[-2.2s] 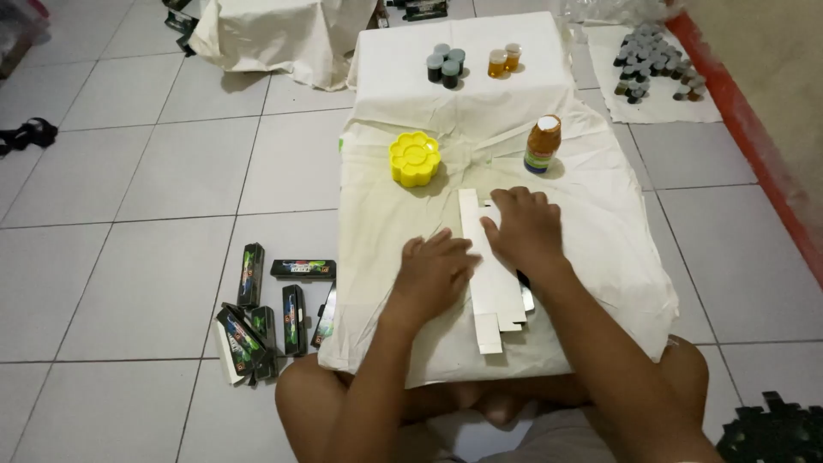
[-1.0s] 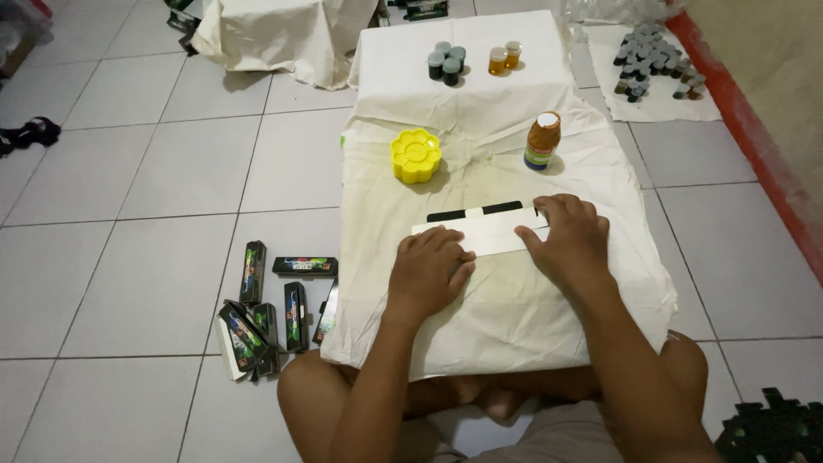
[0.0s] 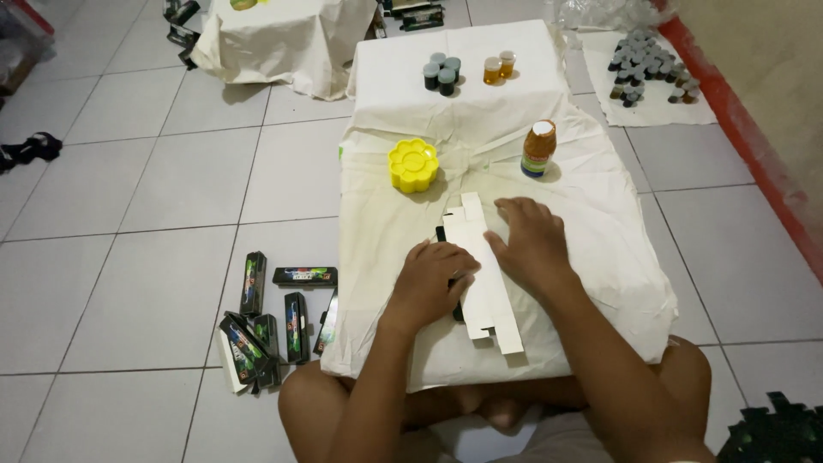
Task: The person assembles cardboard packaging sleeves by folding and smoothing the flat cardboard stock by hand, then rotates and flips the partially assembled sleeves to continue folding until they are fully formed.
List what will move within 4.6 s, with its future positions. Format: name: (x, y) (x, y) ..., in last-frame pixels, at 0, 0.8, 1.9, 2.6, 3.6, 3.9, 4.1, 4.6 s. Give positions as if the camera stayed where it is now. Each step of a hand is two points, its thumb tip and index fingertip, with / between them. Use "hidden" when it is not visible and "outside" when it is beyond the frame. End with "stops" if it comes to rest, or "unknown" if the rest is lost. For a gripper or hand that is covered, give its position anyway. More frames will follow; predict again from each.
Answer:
black and white cardboard sleeve: (480, 273) (479, 268) (495, 262) (468, 255) (474, 243) (470, 267) (472, 264) (475, 262)
left hand: (468, 279)/(478, 268) (471, 280)/(471, 268) (475, 281)/(479, 274) (475, 286)/(471, 282) (458, 279)/(472, 271) (464, 280)/(477, 267) (468, 279)/(474, 258) (473, 276)/(462, 253)
right hand: (491, 235)/(499, 207) (519, 248)/(527, 224) (483, 217)/(497, 192) (502, 264)/(514, 231) (514, 243)/(533, 212) (499, 231)/(508, 202) (491, 240)/(499, 208) (499, 284)/(509, 243)

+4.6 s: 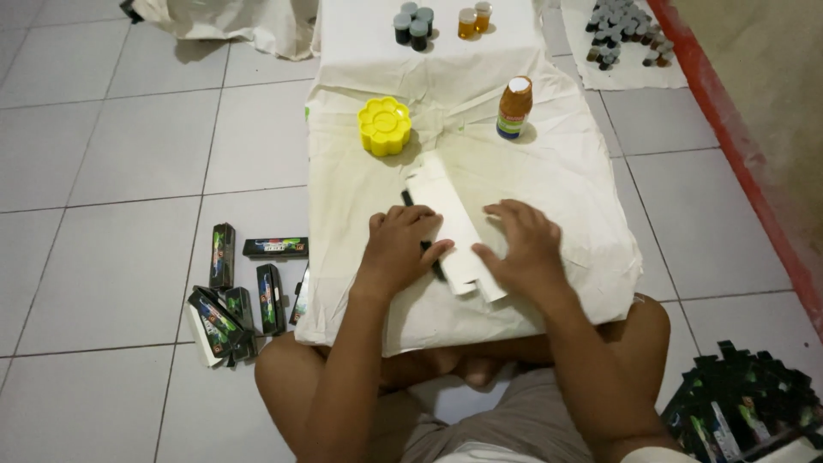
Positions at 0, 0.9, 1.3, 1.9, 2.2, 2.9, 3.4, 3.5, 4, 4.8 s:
black and white cardboard sleeve: (453, 229) (464, 222) (463, 223) (460, 224) (455, 217) (458, 213) (451, 227) stops
left hand: (450, 243)/(440, 221) (447, 241)/(439, 226) (445, 246)/(451, 240) (446, 242)/(445, 225) (448, 247)/(452, 240) (440, 234)/(443, 220) (426, 249)/(445, 228) (438, 247)/(443, 227) (438, 245)/(437, 227) (441, 243)/(447, 225)
right hand: (476, 251)/(486, 209) (494, 210)/(510, 181) (465, 186)/(474, 157) (458, 246)/(471, 208) (490, 216)/(510, 182) (496, 216)/(519, 185) (467, 185)/(486, 159) (467, 188)/(487, 160) (460, 265)/(474, 223) (494, 219)/(509, 186)

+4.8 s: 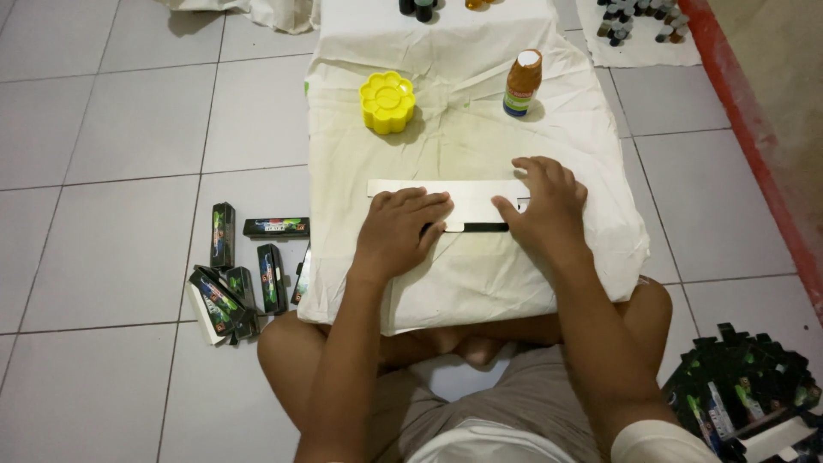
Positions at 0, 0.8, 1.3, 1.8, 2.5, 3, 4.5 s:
left hand: (444, 222)/(450, 205) (453, 228)/(459, 221) (455, 231)/(453, 221) (461, 231)/(461, 213) (461, 226)/(459, 208) (441, 205)/(442, 176) (458, 219)/(442, 183)
right hand: (498, 199)/(514, 165) (469, 177)/(483, 141) (467, 217)/(504, 172) (471, 218)/(497, 184) (456, 207)/(477, 166) (461, 214)/(454, 205) (471, 228)/(489, 196)

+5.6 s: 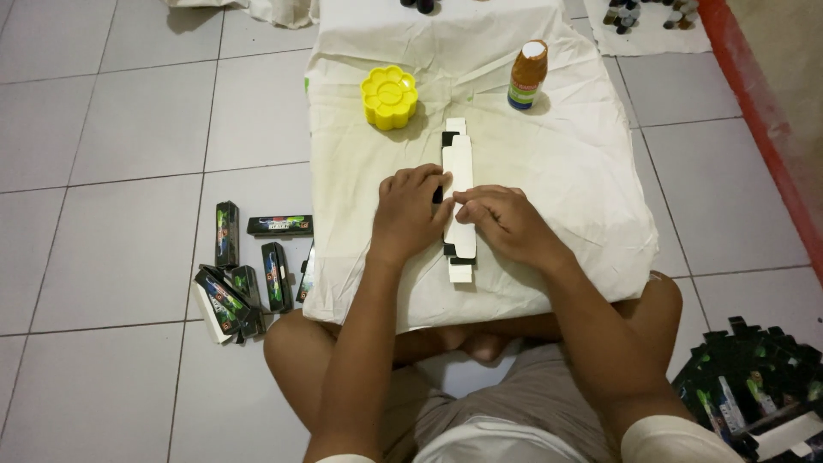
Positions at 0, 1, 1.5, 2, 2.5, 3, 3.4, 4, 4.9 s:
right hand: (469, 198)/(463, 221) (479, 202)/(481, 206) (477, 141)/(479, 156) (461, 217)/(470, 206) (489, 203)/(483, 192) (491, 198)/(486, 192) (490, 201)/(486, 192) stops

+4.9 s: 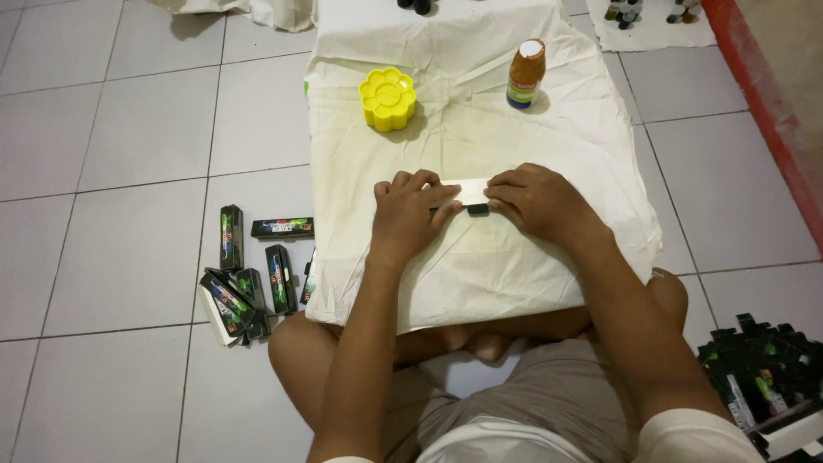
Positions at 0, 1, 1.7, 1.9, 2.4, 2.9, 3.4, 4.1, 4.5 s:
left hand: (456, 204)/(458, 192) (453, 200)/(457, 195) (453, 200)/(459, 194) (453, 200)/(459, 194) (454, 199)/(459, 194) (453, 196)/(453, 193) (444, 196)/(440, 194) (443, 195)/(437, 194) (532, 222)/(515, 191)
right hand: (488, 203)/(491, 196) (498, 199)/(508, 200) (504, 193)/(515, 200) (505, 193)/(516, 201) (502, 201)/(492, 198) (498, 196)/(491, 192) (460, 215)/(458, 210) (539, 205)/(524, 201) (541, 205)/(525, 204)

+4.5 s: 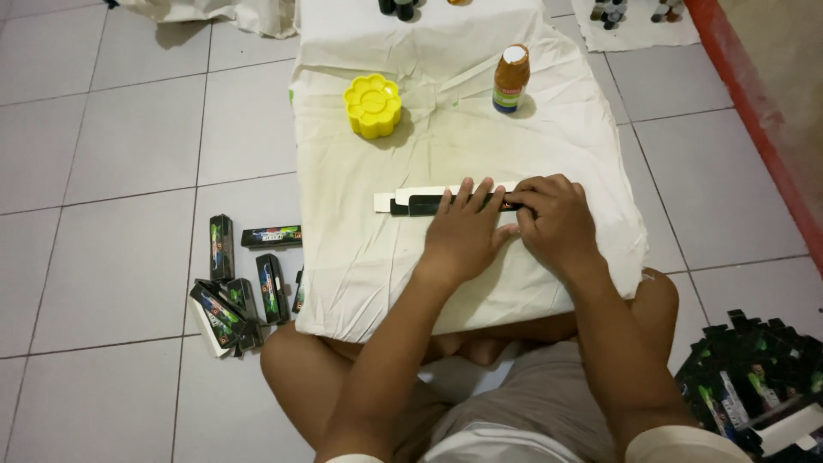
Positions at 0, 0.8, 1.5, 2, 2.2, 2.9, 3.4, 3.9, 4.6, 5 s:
left hand: (515, 224)/(498, 193) (433, 203)/(423, 199) (420, 191)/(413, 181) (408, 201)/(426, 173) (417, 201)/(428, 172) (419, 201)/(421, 184) (415, 207)/(427, 187) (412, 205)/(423, 187) (485, 206)/(471, 176) (433, 198)/(419, 176)
right hand: (524, 207)/(509, 206) (484, 199)/(505, 203) (491, 183)/(491, 182) (501, 177)/(489, 165) (501, 174)/(489, 160) (500, 175)/(493, 168) (470, 193)/(450, 183) (481, 191)/(477, 179) (492, 190)/(491, 182) (493, 194)/(489, 182)

